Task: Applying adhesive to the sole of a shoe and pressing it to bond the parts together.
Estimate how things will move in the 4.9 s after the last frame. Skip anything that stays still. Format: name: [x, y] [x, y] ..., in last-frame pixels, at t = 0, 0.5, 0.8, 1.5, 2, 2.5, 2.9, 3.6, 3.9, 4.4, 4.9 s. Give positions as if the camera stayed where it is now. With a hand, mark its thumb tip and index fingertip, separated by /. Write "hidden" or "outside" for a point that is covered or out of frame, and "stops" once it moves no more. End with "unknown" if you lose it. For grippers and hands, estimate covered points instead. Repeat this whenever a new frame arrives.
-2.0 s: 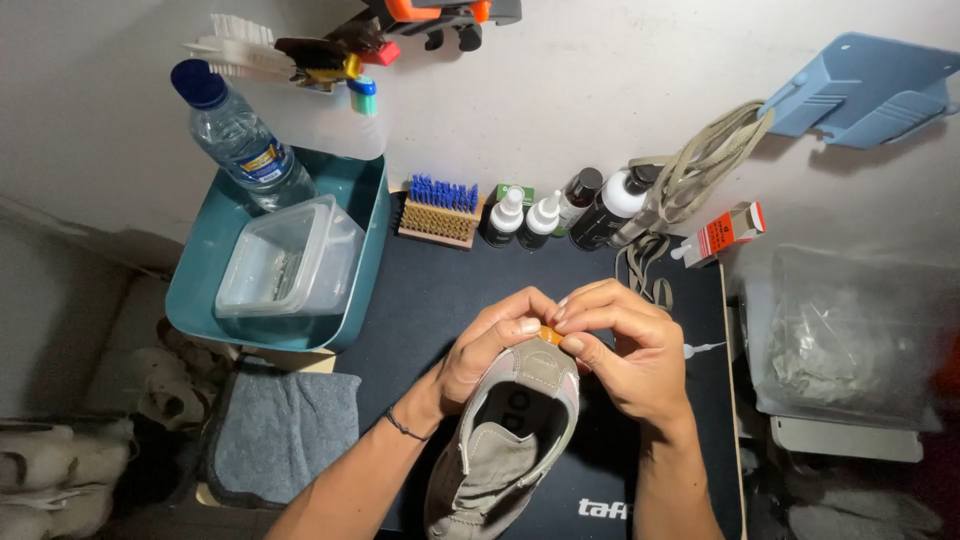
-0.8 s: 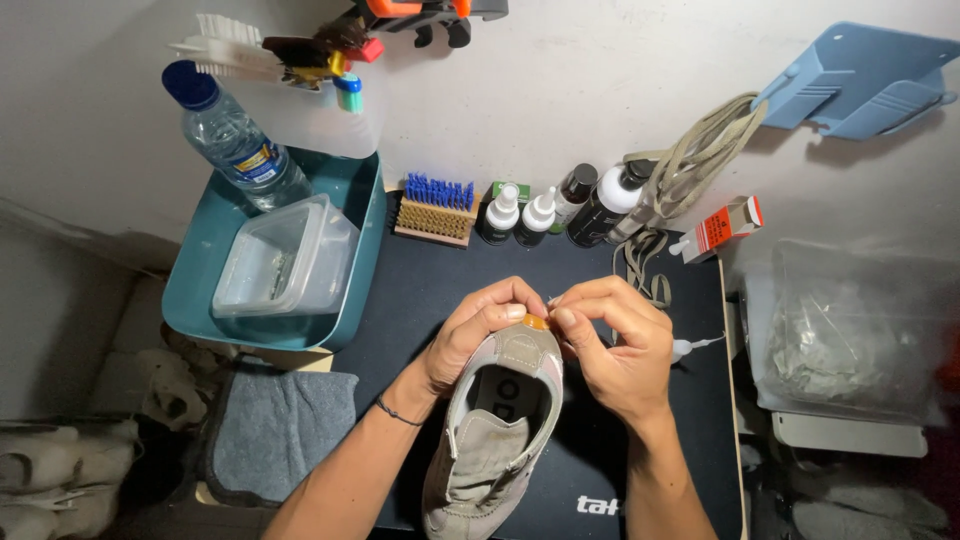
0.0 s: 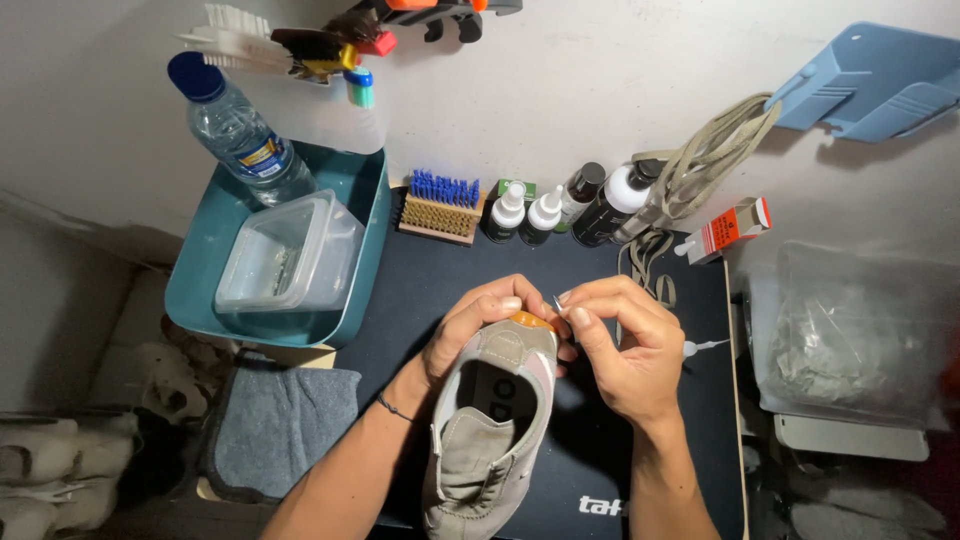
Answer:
grey sneaker with orange sole: [490, 426] [482, 420] [480, 418] [466, 422] [465, 421] [465, 424] [464, 424] [483, 425] [509, 416] [552, 412] [555, 415]
left hand: [523, 306]/[552, 321] [512, 284]/[541, 312] [519, 288]/[540, 314] [505, 293]/[530, 290] [512, 291]/[523, 318] [514, 298]/[526, 325] [515, 298]/[527, 322] [514, 281]/[539, 316] [514, 289]/[543, 291] [528, 311]/[538, 293] [528, 320]/[546, 311]
right hand: [572, 304]/[566, 319] [549, 325]/[533, 309] [546, 330]/[529, 314] [532, 342]/[522, 328] [529, 344]/[510, 340] [533, 352]/[533, 341] [535, 349]/[516, 341] [561, 369]/[543, 319] [551, 329]/[545, 300] [544, 313]/[558, 291] [545, 331]/[555, 305]

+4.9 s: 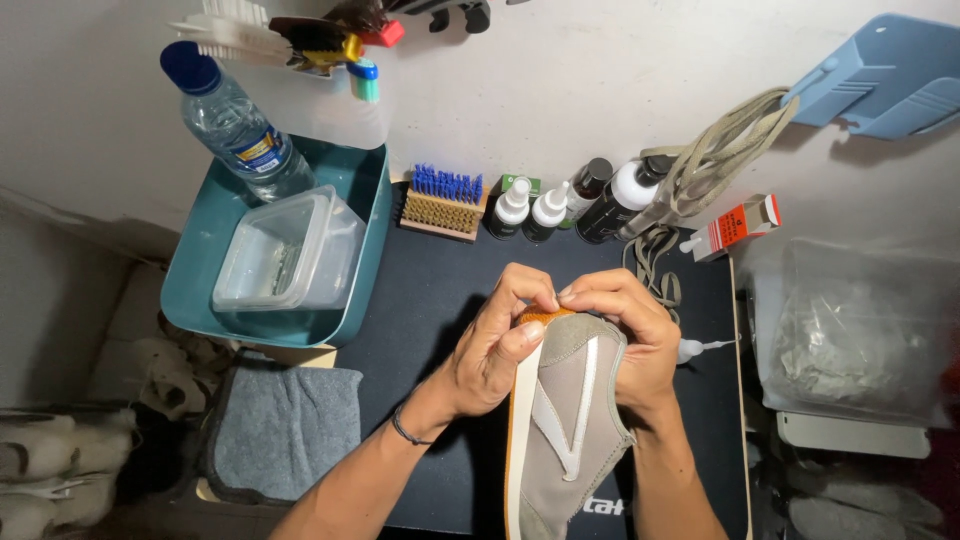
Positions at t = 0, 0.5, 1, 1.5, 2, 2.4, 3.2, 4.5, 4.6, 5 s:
grey sneaker with orange sole: [562, 420] [563, 424] [564, 423] [570, 441] [616, 411] [555, 403] [501, 400] [659, 299] [657, 295] [651, 295]
left hand: [534, 322]/[552, 312] [538, 329]/[554, 315] [539, 329]/[556, 318] [517, 298]/[542, 281] [650, 485]/[614, 470] outside/[646, 485] [632, 406]/[599, 398] [719, 266]/[701, 273] [722, 265]/[696, 275] [718, 268]/[695, 266]
right hand: [551, 333]/[562, 306] [555, 341]/[565, 312] [560, 347]/[567, 316] [604, 361]/[635, 334] [687, 383]/[708, 379] [670, 380]/[690, 376] [595, 411]/[631, 342] unknown

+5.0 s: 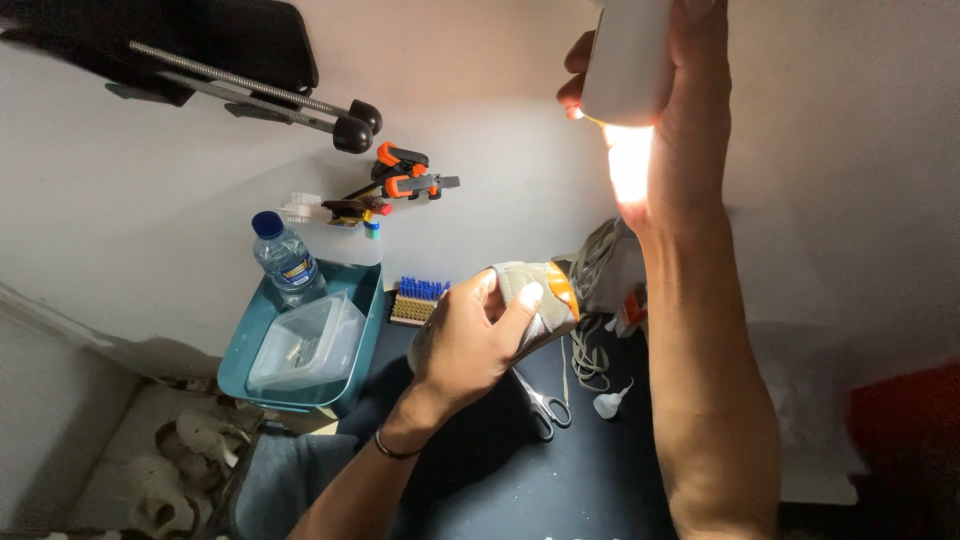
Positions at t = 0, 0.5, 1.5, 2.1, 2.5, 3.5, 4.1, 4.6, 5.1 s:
grey sneaker with orange sole: [513, 312] [519, 316] [516, 396] [495, 395] [495, 398] stops
left hand: [533, 293]/[537, 299] [538, 296]/[529, 315] [568, 455]/[551, 465] [580, 448]/[552, 468] [583, 443]/[552, 474] [581, 441]/[557, 449] [577, 434]/[559, 442] [584, 454]/[564, 462] [571, 442]/[558, 446]
right hand: [670, 2]/[639, 1] [668, 4]/[614, 20] [602, 411]/[575, 382] [589, 422]/[572, 396] [589, 423]/[575, 399] [582, 421]/[566, 399] [583, 421]/[567, 399] [618, 415]/[649, 405] [607, 409]/[618, 405]

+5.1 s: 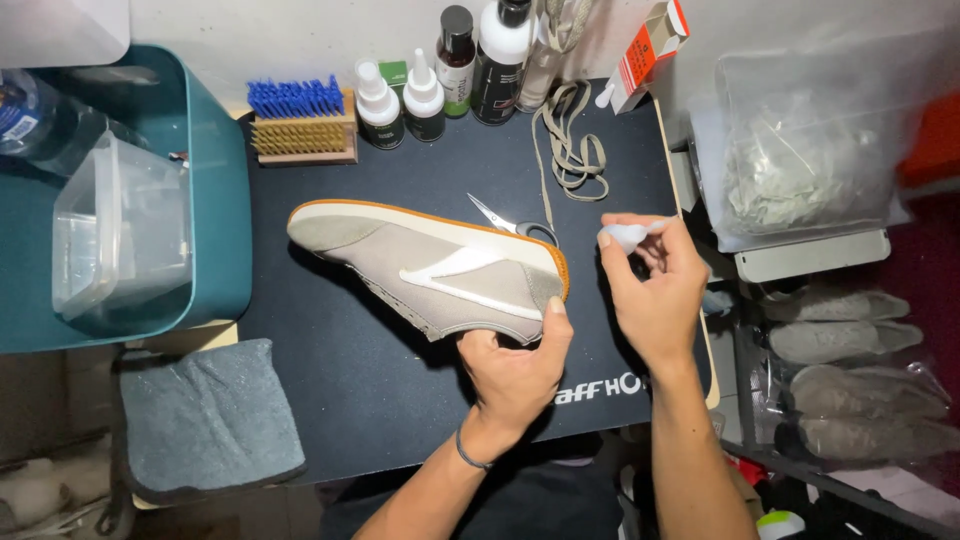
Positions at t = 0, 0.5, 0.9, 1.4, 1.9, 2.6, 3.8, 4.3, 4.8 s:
small glue bottle with thin nozzle: [627, 235] [670, 321] [706, 332] [727, 321] [705, 325] [701, 323] [698, 326] [711, 325] [697, 287]
left hand: [557, 300]/[539, 308] [561, 296]/[548, 309] [557, 297]/[545, 333] [558, 297]/[546, 333] [557, 294]/[550, 329] [558, 295]/[547, 338] [559, 294]/[557, 324] [564, 298]/[545, 342] [552, 319]/[522, 319]
right hand: [604, 237]/[619, 229] [647, 330]/[680, 316] [691, 343]/[719, 321] [726, 330]/[743, 309] [702, 328]/[725, 317] [698, 329]/[717, 316] [696, 328]/[713, 316] [711, 328]/[722, 316] [698, 302]/[710, 289]

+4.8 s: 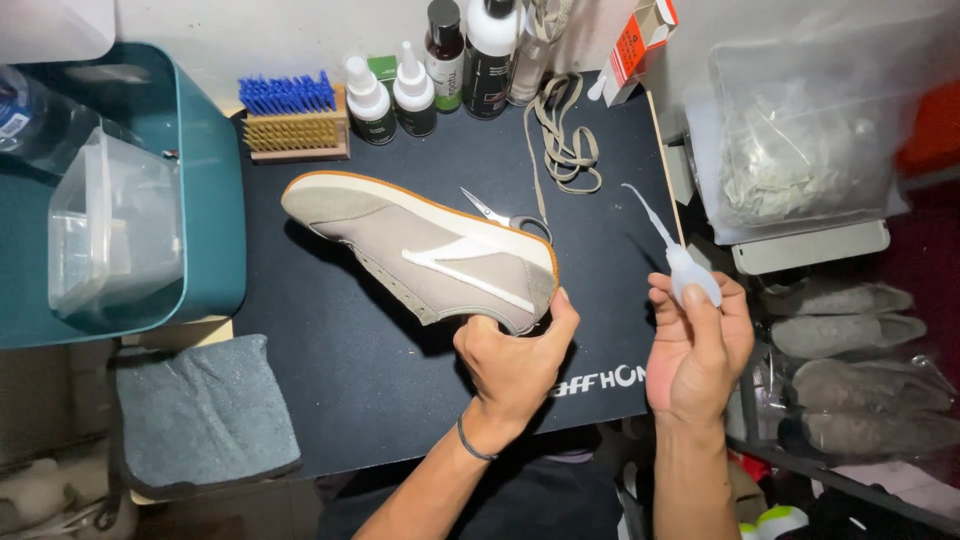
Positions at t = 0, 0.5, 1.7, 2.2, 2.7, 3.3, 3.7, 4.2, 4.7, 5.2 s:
grey sneaker with orange sole: [429, 251] [422, 248] [417, 250] [416, 248] [417, 247] [415, 237] stops
small glue bottle with thin nozzle: [690, 276] [624, 264] [597, 220] stops
left hand: [546, 311]/[515, 311] [540, 312]/[508, 310] [541, 309]/[508, 308] [542, 309]/[509, 300] [539, 307]/[511, 307] [532, 303]/[502, 315] [529, 310]/[503, 315] [530, 310]/[502, 315] [522, 316]/[498, 312] [521, 312]/[498, 310]
right hand: [691, 291]/[704, 278] [621, 272]/[638, 254] [574, 239]/[631, 197] [569, 284]/[576, 251] [548, 284]/[540, 248] [540, 279]/[537, 255] [541, 281]/[539, 258] [536, 288]/[538, 267] [561, 271]/[537, 259] [547, 293]/[535, 263]

